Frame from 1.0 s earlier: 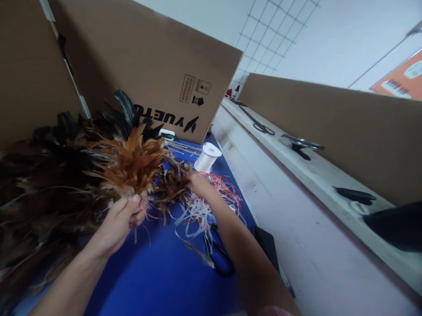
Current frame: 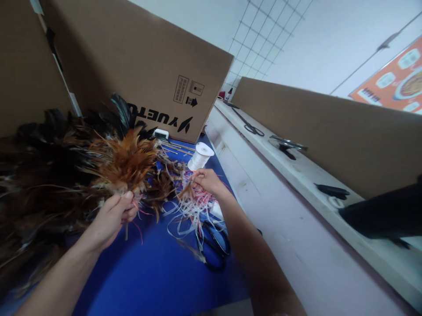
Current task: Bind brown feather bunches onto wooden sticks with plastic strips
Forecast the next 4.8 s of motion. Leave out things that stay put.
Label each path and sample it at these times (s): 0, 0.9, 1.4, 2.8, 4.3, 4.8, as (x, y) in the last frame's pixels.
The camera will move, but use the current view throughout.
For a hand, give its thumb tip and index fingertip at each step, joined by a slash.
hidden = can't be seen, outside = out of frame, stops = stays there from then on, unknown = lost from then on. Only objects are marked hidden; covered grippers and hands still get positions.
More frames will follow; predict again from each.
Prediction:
tangle of white and red plastic strips: (196, 198) (204, 194) (195, 201) (204, 202) (203, 198) (203, 194)
right hand: (194, 180)/(192, 180) (174, 198)/(178, 199) (196, 185)/(199, 187) (241, 203)/(240, 201) (193, 203)/(189, 205) (213, 165)/(211, 162)

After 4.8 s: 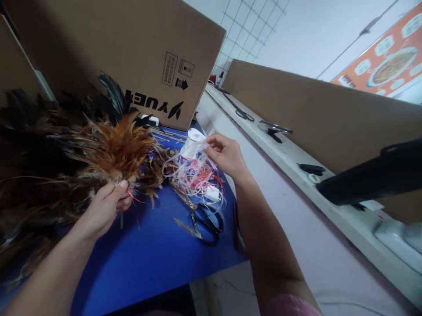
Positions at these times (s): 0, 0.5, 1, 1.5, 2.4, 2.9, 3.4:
right hand: (206, 148)/(204, 145) (206, 137)/(208, 132) (187, 195)/(188, 199) (197, 177)/(196, 181) (363, 193)/(357, 201) unknown

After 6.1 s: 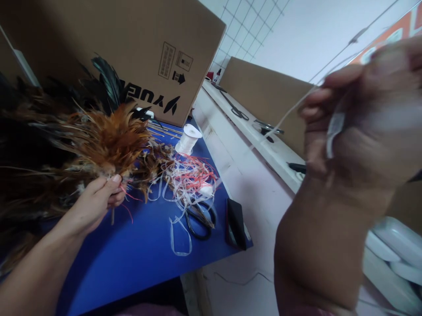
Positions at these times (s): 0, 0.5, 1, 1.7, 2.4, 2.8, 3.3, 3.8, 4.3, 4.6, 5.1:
tangle of white and red plastic strips: (192, 179) (187, 182) (186, 183) (190, 176) (186, 182) (191, 174) (191, 173) (191, 169) (187, 178) (190, 174) (178, 169)

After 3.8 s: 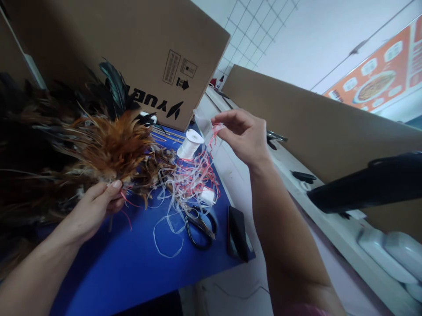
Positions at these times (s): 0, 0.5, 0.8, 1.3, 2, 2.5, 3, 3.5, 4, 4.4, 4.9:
tangle of white and red plastic strips: (194, 178) (190, 185) (192, 182) (185, 185) (189, 185) (189, 185) (187, 186) (189, 185) (192, 182) (192, 183) (188, 187)
right hand: (218, 129)/(216, 122) (199, 164)/(183, 152) (216, 146)/(199, 135) (281, 81)/(278, 67) (204, 173)/(196, 173) (202, 175)/(199, 178) (197, 175)/(197, 175) (198, 171)/(198, 173) (213, 144)/(215, 145) (220, 140)/(219, 134) (194, 177)/(184, 174)

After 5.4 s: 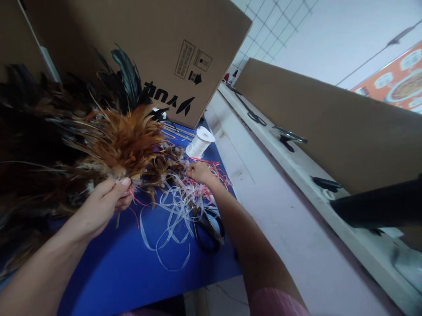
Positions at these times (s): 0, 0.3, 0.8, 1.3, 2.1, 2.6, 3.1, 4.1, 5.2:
right hand: (187, 173)/(189, 175) (196, 163)/(194, 165) (191, 166)/(191, 167) (203, 151)/(204, 152) (186, 170)/(186, 171) (196, 154)/(200, 156) (209, 148)/(213, 137) (210, 156)/(205, 144) (221, 131)/(220, 138)

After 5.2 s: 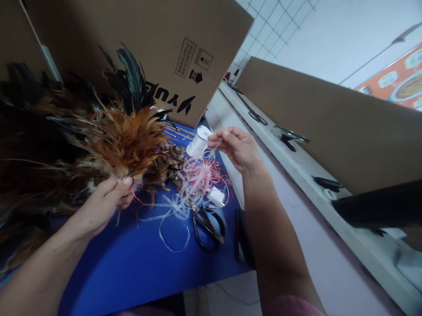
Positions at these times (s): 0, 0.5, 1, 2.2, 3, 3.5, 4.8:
right hand: (222, 130)/(220, 136) (212, 149)/(211, 145) (178, 177)/(182, 179) (190, 179)/(186, 181) (214, 135)/(217, 140) (232, 118)/(232, 126) (384, 10)/(362, 24)

